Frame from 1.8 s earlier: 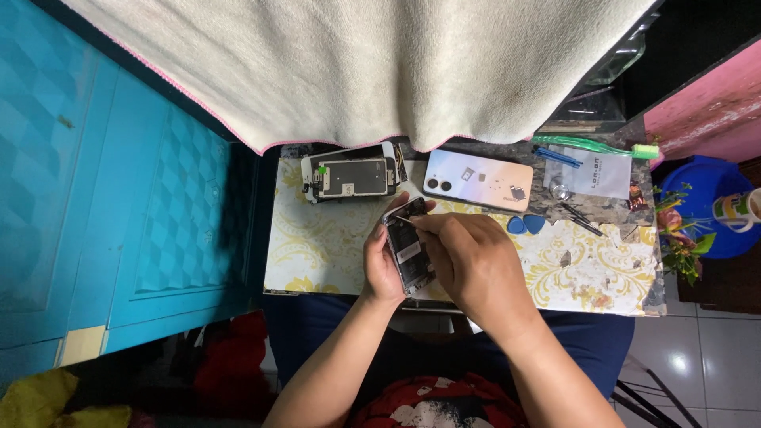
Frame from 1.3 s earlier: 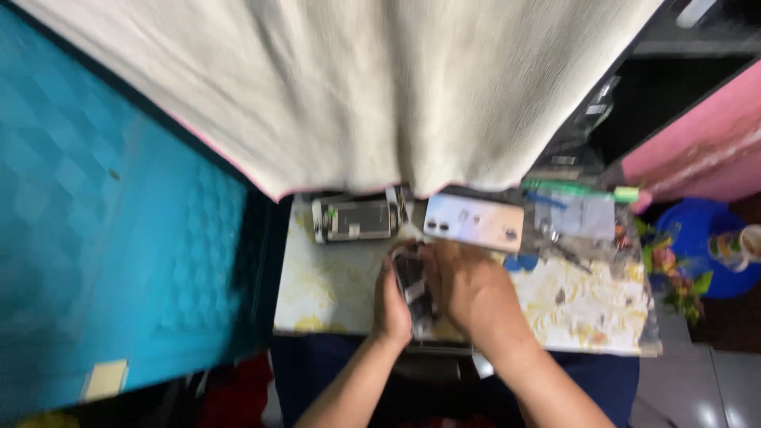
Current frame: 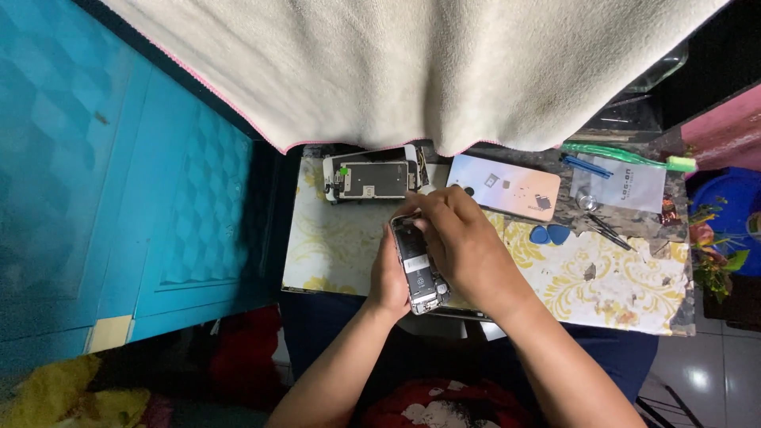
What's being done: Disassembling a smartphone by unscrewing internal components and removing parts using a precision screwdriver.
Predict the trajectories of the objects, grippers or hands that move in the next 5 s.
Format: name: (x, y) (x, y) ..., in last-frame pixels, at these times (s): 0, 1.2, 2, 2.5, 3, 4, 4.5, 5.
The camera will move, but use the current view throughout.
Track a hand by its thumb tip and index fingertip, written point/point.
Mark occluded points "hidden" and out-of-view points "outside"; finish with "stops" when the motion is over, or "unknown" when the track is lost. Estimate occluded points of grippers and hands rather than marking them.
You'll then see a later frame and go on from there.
thin precision screwdriver: (422, 219) (443, 217) (446, 217) (442, 220) (451, 218) (532, 196) (530, 194) (517, 213)
right hand: (417, 219)/(406, 198) (434, 222)/(444, 209) (436, 221)/(443, 208) (433, 225)/(443, 209) (438, 222)/(451, 202) (524, 192)/(538, 195) (525, 194)/(514, 183) (512, 218)/(511, 210)

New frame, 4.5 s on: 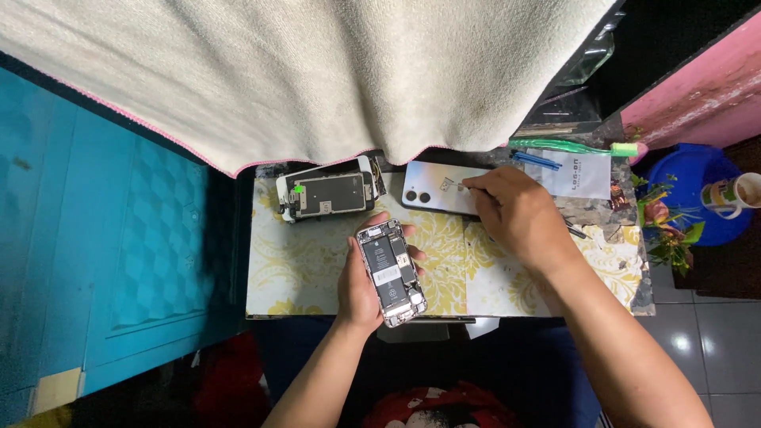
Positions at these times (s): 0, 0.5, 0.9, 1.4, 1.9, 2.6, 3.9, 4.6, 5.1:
thin precision screwdriver: (482, 190) (471, 211) (455, 237) (470, 203) (470, 194) (470, 183) (439, 187) (455, 189) (468, 191)
right hand: (477, 191)/(466, 181) (467, 217)/(465, 208) (458, 244)/(459, 235) (470, 210)/(458, 199) (451, 204)/(450, 196) (460, 190)/(460, 182) (435, 189)/(435, 182) (460, 199)/(457, 189) (456, 189)/(457, 181)

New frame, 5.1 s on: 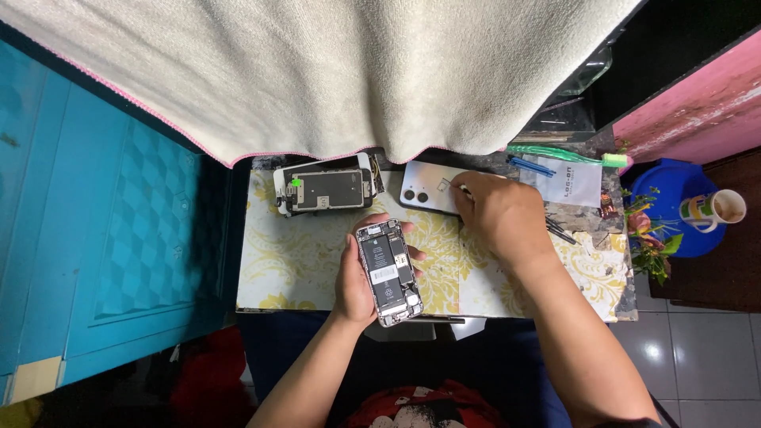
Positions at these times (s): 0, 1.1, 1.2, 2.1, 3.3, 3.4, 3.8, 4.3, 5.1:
thin precision screwdriver: (467, 193) hidden hidden (471, 179) (397, 240) (396, 241) (396, 242) (386, 229) hidden
right hand: (457, 191)/(457, 182) (455, 191)/(443, 185) (457, 193)/(444, 187) (478, 173)/(444, 163) (398, 238)/(399, 240) (398, 239)/(399, 241) (395, 240)/(393, 237) (384, 235)/(385, 223) (373, 244)/(376, 246)

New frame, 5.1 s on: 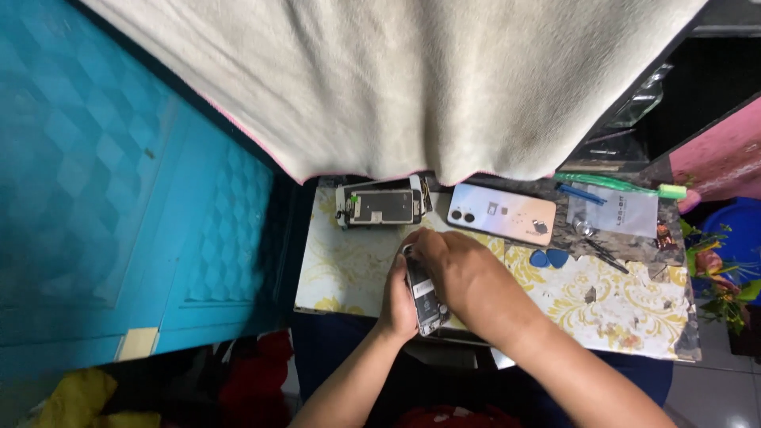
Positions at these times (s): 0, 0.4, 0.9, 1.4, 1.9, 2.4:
thin precision screwdriver: hidden hidden (428, 246) (421, 249) (415, 237) (439, 233)
right hand: (420, 252)/(422, 255) (439, 247)/(441, 246) (432, 249)/(440, 257) (430, 257)/(428, 259) (409, 245)/(397, 213) (435, 241)/(442, 229)

